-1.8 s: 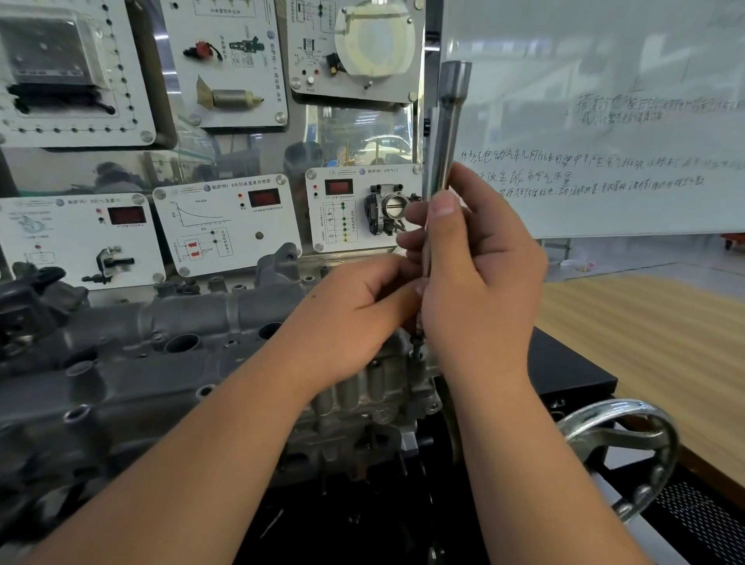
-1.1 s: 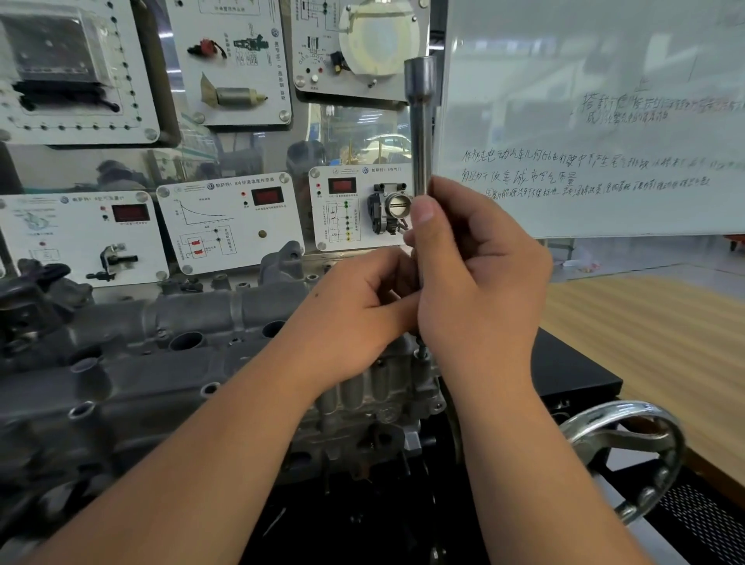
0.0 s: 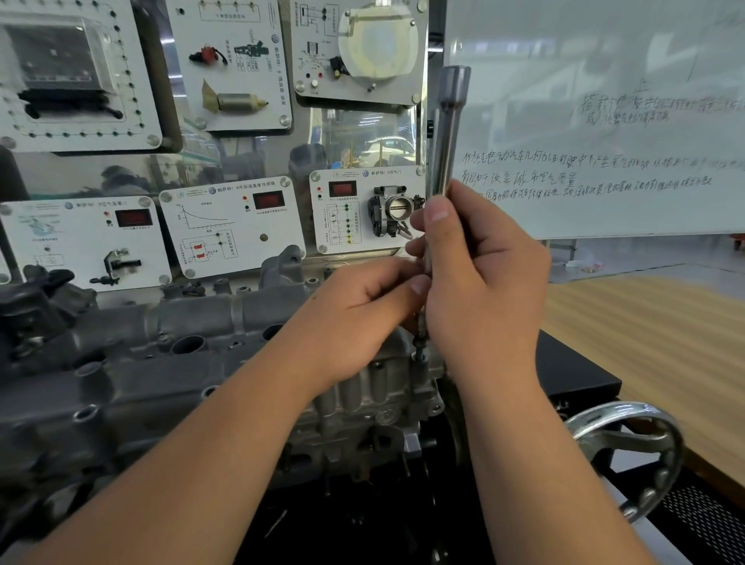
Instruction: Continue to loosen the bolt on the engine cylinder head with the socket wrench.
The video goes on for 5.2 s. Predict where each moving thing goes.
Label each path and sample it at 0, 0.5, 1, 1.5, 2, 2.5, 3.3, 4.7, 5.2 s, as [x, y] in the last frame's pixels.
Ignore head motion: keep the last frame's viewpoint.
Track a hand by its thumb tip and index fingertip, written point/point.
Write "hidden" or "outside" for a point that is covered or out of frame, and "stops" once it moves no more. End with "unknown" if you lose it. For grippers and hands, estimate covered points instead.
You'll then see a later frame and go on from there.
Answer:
left hand: [431, 279]/[444, 288] [430, 283]/[447, 291] [432, 283]/[440, 294] [434, 289]/[434, 289] [430, 293]/[458, 297] [432, 281]/[449, 286] [436, 290]/[456, 285] [433, 299]/[434, 287] [435, 301]/[433, 287]
right hand: [438, 201]/[415, 210] [448, 198]/[430, 180] [432, 198]/[420, 188] [433, 196]/[414, 217] [441, 197]/[410, 216] [424, 207]/[414, 188] [445, 205]/[444, 162] [427, 204]/[416, 219] [421, 203]/[415, 209]

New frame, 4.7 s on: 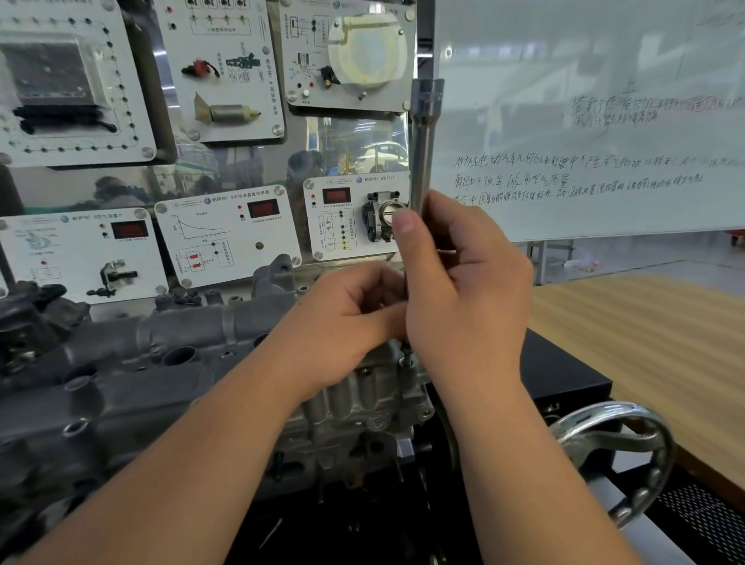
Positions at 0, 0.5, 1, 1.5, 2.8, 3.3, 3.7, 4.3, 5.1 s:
left hand: [418, 305]/[420, 293] [420, 307]/[419, 293] [427, 310]/[419, 294] [427, 304]/[423, 298] [421, 299]/[431, 294] [421, 294]/[431, 300] [419, 298]/[437, 306] [425, 292]/[426, 296] [409, 285]/[423, 303]
right hand: [406, 213]/[397, 228] [401, 212]/[395, 218] [398, 212]/[397, 221] [403, 209]/[401, 223] [419, 203]/[405, 191] [429, 198]/[408, 192] [426, 205]/[405, 194] [415, 202]/[395, 200] [417, 213]/[411, 177]

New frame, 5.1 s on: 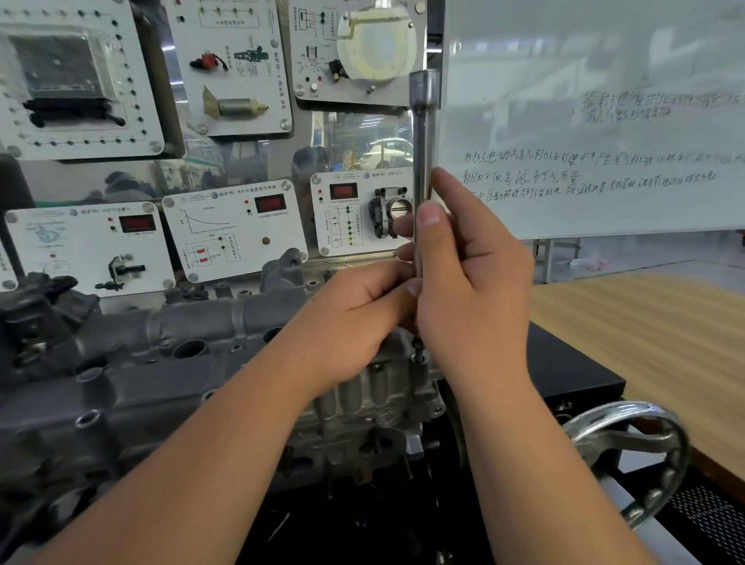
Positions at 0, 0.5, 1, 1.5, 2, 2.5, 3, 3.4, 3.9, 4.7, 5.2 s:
long steel socket wrench: [421, 202] [422, 203] [422, 201] [428, 201] [423, 201] [416, 202] [428, 199] [422, 199] [438, 200] stops
left hand: [422, 279]/[436, 299] [428, 280]/[435, 299] [429, 282]/[430, 302] [431, 286]/[436, 298] [429, 290]/[434, 293] [428, 288]/[433, 291] [438, 284]/[444, 291] [436, 307]/[442, 283] [442, 296]/[437, 286] [428, 275]/[449, 286] [431, 286]/[439, 294]
right hand: [433, 206]/[427, 169] [429, 206]/[427, 166] [428, 201]/[419, 183] [430, 200]/[431, 163] [432, 200]/[422, 175] [412, 210]/[426, 188] [422, 202]/[414, 183] [401, 201]/[414, 180] [415, 199]/[417, 185] [449, 197]/[426, 182] [439, 198]/[419, 180]

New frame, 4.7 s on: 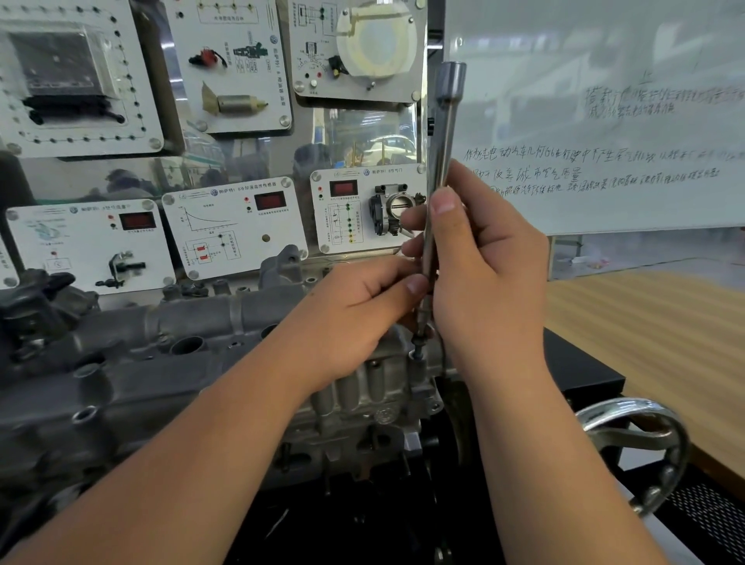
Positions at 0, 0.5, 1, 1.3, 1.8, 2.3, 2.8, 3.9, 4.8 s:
long steel socket wrench: [435, 198] [430, 195] [423, 195] [423, 195] [422, 197] [427, 196] [419, 195] [427, 196] [433, 195]
left hand: [425, 271]/[446, 283] [428, 282]/[436, 290] [432, 288]/[444, 285] [423, 277]/[436, 294] [426, 276]/[437, 298] [429, 264]/[436, 287] [428, 269]/[439, 293] [431, 276]/[450, 281] [430, 281]/[444, 297]
right hand: [446, 191]/[423, 177] [436, 193]/[416, 175] [427, 192]/[425, 161] [428, 200]/[412, 187] [432, 200]/[412, 201] [429, 198]/[402, 204] [426, 199]/[416, 178] [438, 194]/[434, 163] [440, 191]/[426, 170]

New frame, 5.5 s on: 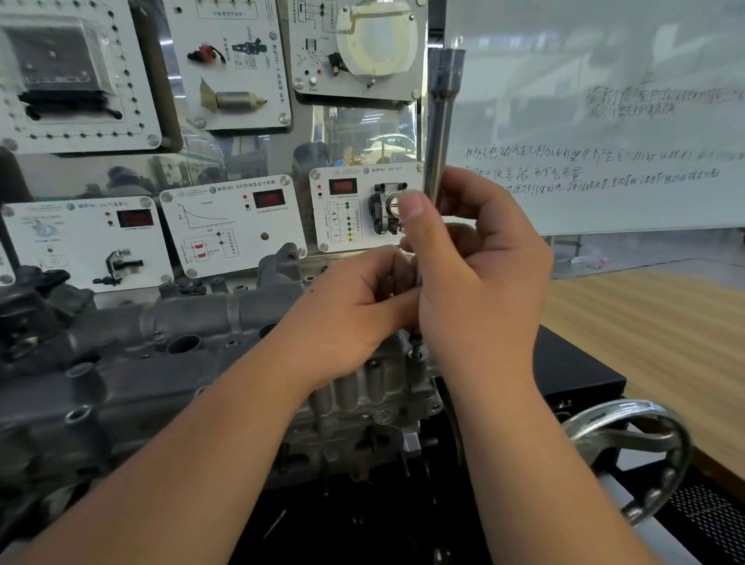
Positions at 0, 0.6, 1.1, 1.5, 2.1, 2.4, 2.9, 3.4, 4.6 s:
left hand: [442, 292]/[428, 284] [437, 286]/[440, 287] [426, 272]/[443, 285] [433, 285]/[443, 291] [429, 271]/[448, 285] [438, 284]/[433, 286] [432, 269]/[440, 285] [427, 276]/[444, 287] [436, 294]/[426, 284]
right hand: [413, 193]/[424, 172] [435, 189]/[414, 193] [437, 191]/[415, 217] [434, 187]/[415, 205] [438, 191]/[411, 192] [420, 193]/[412, 194] [435, 193]/[410, 202] [434, 193]/[428, 168] [416, 196]/[408, 193]

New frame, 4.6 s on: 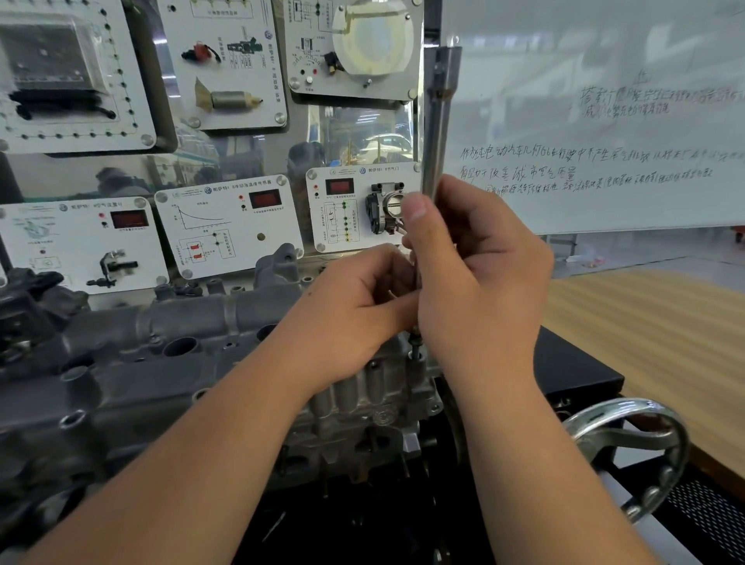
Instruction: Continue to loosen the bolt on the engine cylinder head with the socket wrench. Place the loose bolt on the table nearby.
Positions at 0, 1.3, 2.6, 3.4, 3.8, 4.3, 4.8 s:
long steel socket wrench: [428, 190] [343, 188] hidden hidden hidden [321, 187] [220, 189]
long dark bolt: [414, 352] hidden outside hidden hidden hidden hidden
left hand: [436, 294]/[425, 284] [383, 237]/[389, 265] [421, 273]/[419, 292] unknown
right hand: [416, 196]/[407, 192] [414, 211]/[401, 242] outside unknown

